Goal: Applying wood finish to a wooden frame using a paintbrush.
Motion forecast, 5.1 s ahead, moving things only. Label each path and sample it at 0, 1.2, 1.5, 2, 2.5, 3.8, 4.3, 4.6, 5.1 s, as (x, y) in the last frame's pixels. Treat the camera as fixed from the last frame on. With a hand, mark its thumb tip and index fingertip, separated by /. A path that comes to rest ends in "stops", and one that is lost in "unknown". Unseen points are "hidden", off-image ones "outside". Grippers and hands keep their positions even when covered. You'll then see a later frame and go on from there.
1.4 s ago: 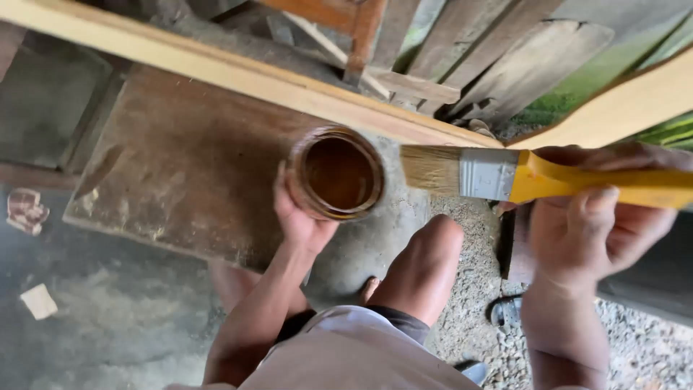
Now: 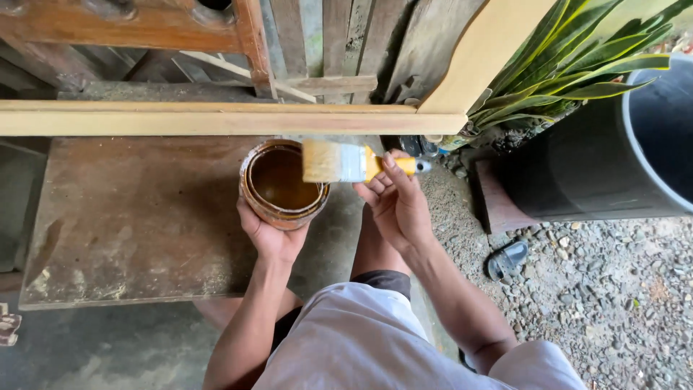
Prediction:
orange can of wood finish: (284, 184) (243, 189) (238, 188) (248, 187) (240, 189) (236, 192) (239, 192) (236, 194) (238, 198)
yellow-handled paintbrush: (364, 163) (570, 54) (486, 142) (543, 39) (547, 58) (457, 136) (454, 132) (543, 70) (474, 100)
left hand: (242, 189)/(264, 164) (221, 211)/(249, 167) (213, 202)/(241, 172) (229, 209)/(250, 163) (221, 211)/(244, 167) (213, 202)/(240, 178) (220, 215)/(242, 171) (218, 215)/(244, 171) (220, 230)/(245, 177)
right hand: (388, 160)/(388, 158) (564, 48)/(562, 45) (486, 151)/(479, 151) (518, 38)/(525, 43) (523, 77)/(525, 73) (466, 149)/(468, 135) (447, 143)/(446, 141) (553, 49)/(535, 47) (474, 104)/(478, 90)

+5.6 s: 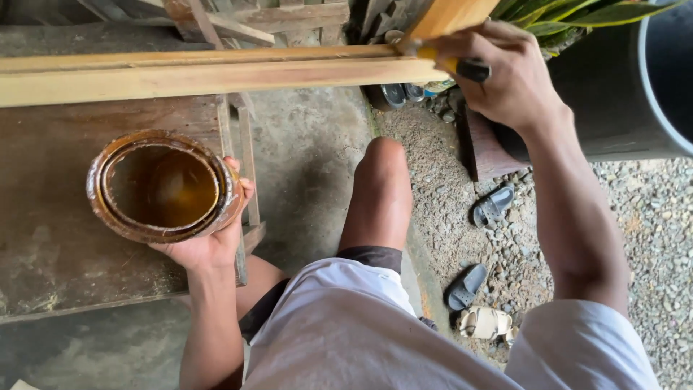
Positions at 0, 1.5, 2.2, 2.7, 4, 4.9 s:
orange can of wood finish: (165, 187) (171, 185) (167, 184) (178, 181) (229, 210) (205, 166)
yellow-handled paintbrush: (435, 56) (596, 48) (569, 34) outside (245, 193) (302, 117)
left hand: (145, 229)/(180, 157) (148, 215)/(182, 152) (148, 219)/(175, 150) (147, 216)/(179, 146) (155, 217)/(179, 176) (130, 173)/(182, 153)
right hand: (449, 57)/(440, 51) (613, 71)/(575, 52) (553, 32)/(554, 41) (620, 0)/outside (229, 210)/(239, 190) (327, 121)/(324, 123)

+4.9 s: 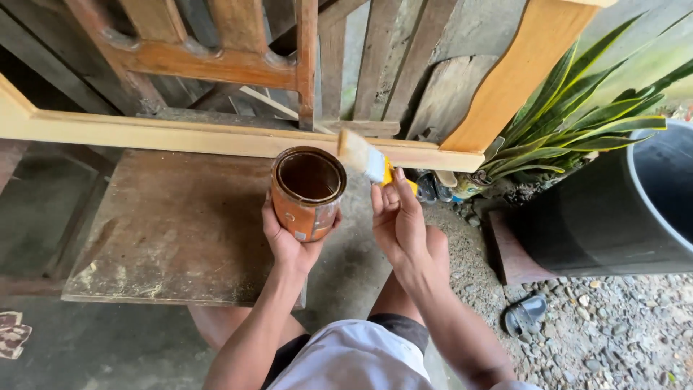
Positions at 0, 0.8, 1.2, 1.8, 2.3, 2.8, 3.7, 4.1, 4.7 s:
orange can of wood finish: (307, 194) (199, 208) (186, 211) (193, 207) (202, 206) (194, 204) (148, 206) (159, 205) (147, 201)
yellow-handled paintbrush: (380, 168) (547, 39) (583, 46) (529, 54) (431, 43) (543, 35) outside (597, 33) (533, 65)
left hand: (266, 187)/(294, 184) (161, 222)/(195, 190) (157, 235)/(193, 190) (166, 233)/(196, 187) (178, 228)/(202, 185) (169, 222)/(198, 181) (103, 220)/(142, 187) (108, 216)/(153, 184) (102, 212)/(151, 180)
right hand: (398, 170)/(393, 175) (526, 32)/(555, 31) (561, 34)/(596, 31) (520, 50)/(540, 43) (438, 56)/(451, 54) (497, 28)/(484, 29) outside (559, 10)/(598, 8) (520, 52)/(536, 50)

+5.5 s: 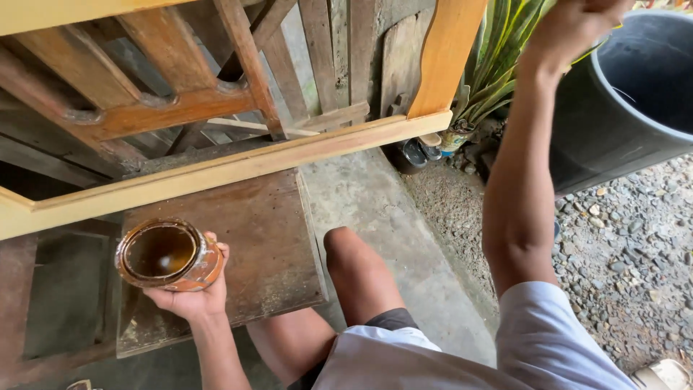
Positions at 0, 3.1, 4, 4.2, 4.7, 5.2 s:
orange can of wood finish: (169, 256) (253, 216) (261, 246) (261, 245) (270, 231) (232, 230)
yellow-handled paintbrush: hidden (343, 165) (251, 230) (256, 228) (296, 198) (320, 177)
left hand: (146, 286)/(164, 233) (299, 227)/(275, 202) (217, 243)/(234, 219) (217, 243)/(234, 219) (228, 234)/(244, 213) (196, 239)/(226, 213)
right hand: outside (342, 181)/(334, 168) (248, 242)/(247, 223) (250, 238)/(250, 221) (309, 175)/(312, 176) (336, 184)/(332, 187)

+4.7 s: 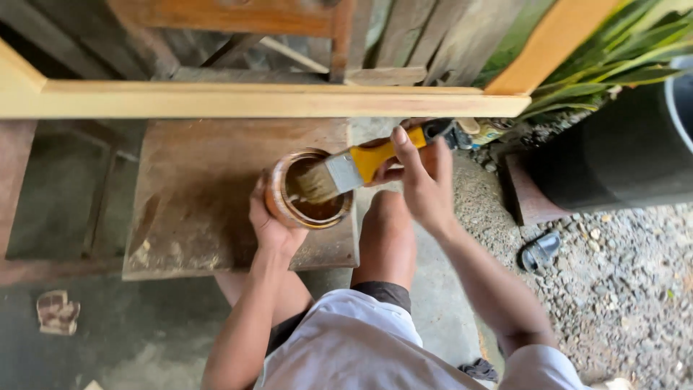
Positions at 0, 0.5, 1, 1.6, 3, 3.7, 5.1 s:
orange can of wood finish: (309, 190) (274, 179) (213, 188) (228, 182) (227, 187) (220, 186) (220, 189)
yellow-handled paintbrush: (368, 160) (388, 143) (453, 146) (434, 143) (489, 143) (562, 143) (488, 149)
left hand: (264, 182)/(283, 162) (238, 180)/(270, 159) (203, 204)/(227, 169) (221, 200)/(240, 165) (220, 203)/(239, 167) (211, 208)/(233, 166) (218, 210)/(235, 168)
right hand: (394, 138)/(391, 140) (405, 156)/(397, 157) (454, 159)/(462, 154) (437, 164)/(431, 159) (490, 151)/(494, 149) (549, 140)/(557, 136) (481, 153)/(481, 156)

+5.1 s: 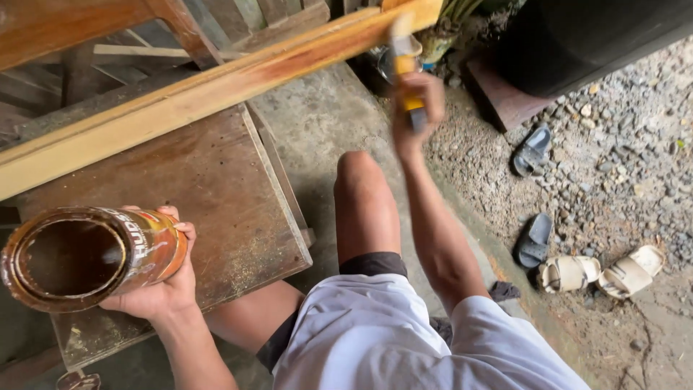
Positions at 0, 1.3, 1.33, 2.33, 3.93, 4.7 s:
orange can of wood finish: (91, 257) (55, 291) (53, 296) (64, 304) (61, 303) hidden
yellow-handled paintbrush: (407, 74) hidden hidden (413, 68) (276, 153) outside
left hand: (93, 284)/(108, 221) (34, 341)/(62, 254) (33, 346)/(60, 259) (45, 320)/(70, 262) (63, 330)/(70, 265) unknown

